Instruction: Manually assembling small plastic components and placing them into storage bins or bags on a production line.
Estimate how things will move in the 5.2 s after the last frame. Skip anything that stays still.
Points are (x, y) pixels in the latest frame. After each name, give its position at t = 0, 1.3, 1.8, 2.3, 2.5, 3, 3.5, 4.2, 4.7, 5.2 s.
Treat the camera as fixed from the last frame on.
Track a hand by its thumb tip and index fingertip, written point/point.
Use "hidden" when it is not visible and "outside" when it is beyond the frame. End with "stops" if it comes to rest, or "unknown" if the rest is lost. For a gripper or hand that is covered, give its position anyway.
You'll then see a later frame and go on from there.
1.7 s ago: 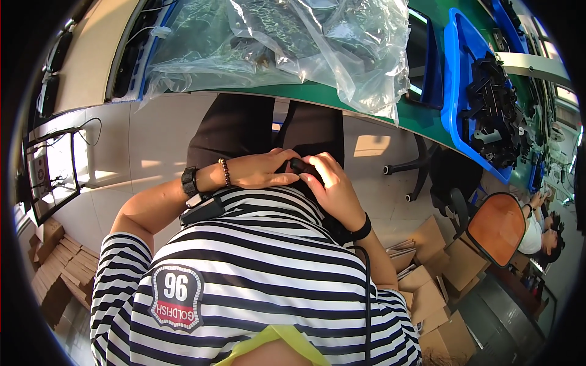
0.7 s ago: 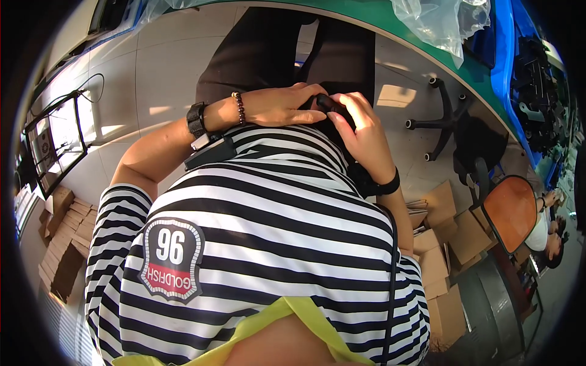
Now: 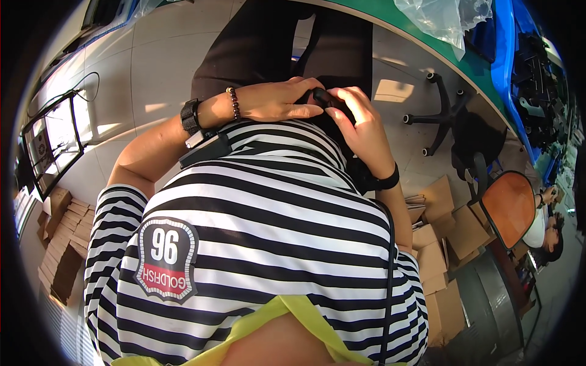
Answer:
left hand: (321, 115)/(323, 91) (318, 115)/(318, 93) (313, 114)/(315, 92) (312, 100)/(322, 84) (302, 100)/(324, 87) (276, 53)/(284, 51) (271, 44)/(281, 45) (200, 62)/(204, 68) unknown
right hand: (332, 109)/(335, 93) (329, 109)/(333, 93) (327, 110)/(334, 96) (314, 109)/(328, 89) (314, 109)/(333, 81) unknown

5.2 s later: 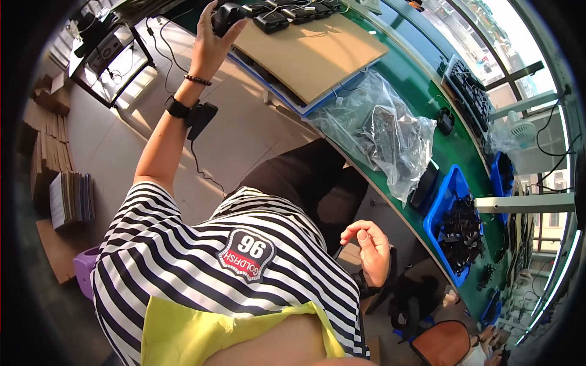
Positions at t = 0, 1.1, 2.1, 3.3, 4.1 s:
black plastic lamp housing with white wire: (227, 18) (397, 188) (371, 145) (380, 158) (380, 159)
black mounting bracket: hidden hidden hidden (386, 193) (391, 177)
left hand: (240, 27)/(215, 4) (383, 198)/(401, 155) (370, 144)/(375, 138) (384, 163)/(380, 154) (382, 169)/(382, 160)
right hand: (360, 230)/(348, 228) (404, 204)/(392, 182) (482, 209)/(484, 210) (393, 213)/(387, 199) (389, 186)/(396, 164)

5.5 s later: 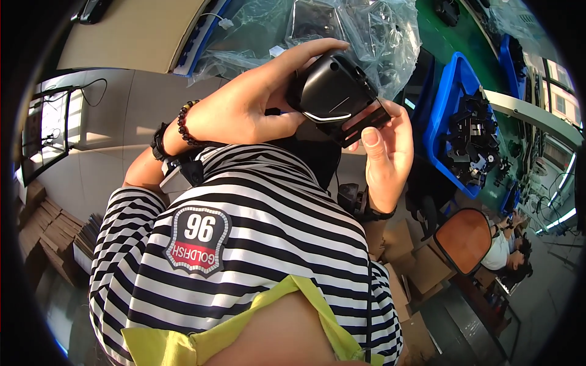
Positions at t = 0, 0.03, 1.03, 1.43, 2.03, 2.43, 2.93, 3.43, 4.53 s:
black plastic lamp housing with white wire: (330, 90) (331, 89) (300, 112) (295, 124) (296, 141) (282, 125) (292, 132) (284, 140) (275, 131)
black mounting bracket: (363, 124) (363, 124) (298, 87) (295, 107) (297, 129) (288, 123) (297, 131) (290, 141) hidden
small black knob screw: hidden hidden hidden hidden hidden (400, 56) (340, 110) (300, 149) hidden
left hand: (300, 122)/(342, 47) (301, 122)/(342, 47) (288, 100)/(306, 77) (284, 113)/(304, 93) (294, 150)/(303, 116) (283, 139)/(289, 115) (296, 148)/(298, 120) (290, 158)/(292, 132) (284, 152)/(286, 128)
right hand: (368, 130)/(374, 97) (367, 131)/(374, 99) (397, 92)/(415, 84) (367, 53)/(376, 51) (361, 41)/(366, 40) (403, 64)/(407, 56) (340, 159)/(347, 151) (305, 151)/(303, 142) (282, 140)/(290, 132)

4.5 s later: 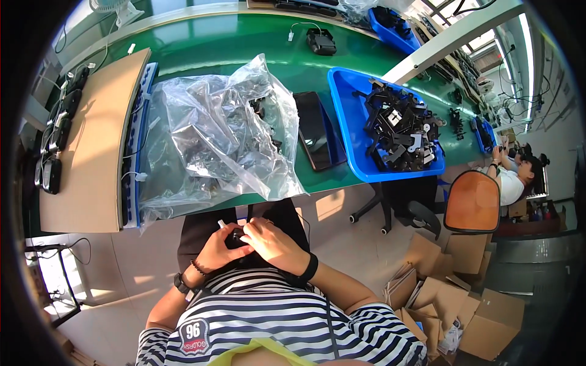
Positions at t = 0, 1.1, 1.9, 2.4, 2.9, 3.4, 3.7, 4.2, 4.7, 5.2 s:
right hand: (243, 243)/(246, 233) (252, 238)/(255, 230) (251, 236)/(255, 229) (250, 240)/(251, 230) (247, 241)/(257, 239) (243, 232)/(250, 223) (246, 237)/(248, 226) (244, 236)/(249, 226) (247, 238)/(251, 229) (248, 239)/(250, 230)

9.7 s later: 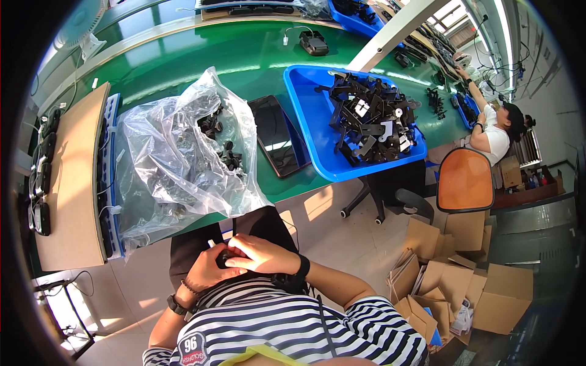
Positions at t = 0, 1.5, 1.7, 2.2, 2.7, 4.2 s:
black plastic lamp housing with white wire: (225, 259) (229, 258) (228, 257) (229, 258) (227, 258) (259, 225)
left hand: (242, 273)/(232, 253) (246, 273)/(235, 250) (244, 271)/(233, 250) (245, 272)/(234, 249) (244, 272)/(232, 254) (205, 253)/(213, 249)
right hand: (230, 262)/(234, 251) (234, 261)/(231, 246) (234, 261)/(231, 246) (235, 259)/(231, 244) (237, 261)/(234, 249) (268, 240)/(266, 225)

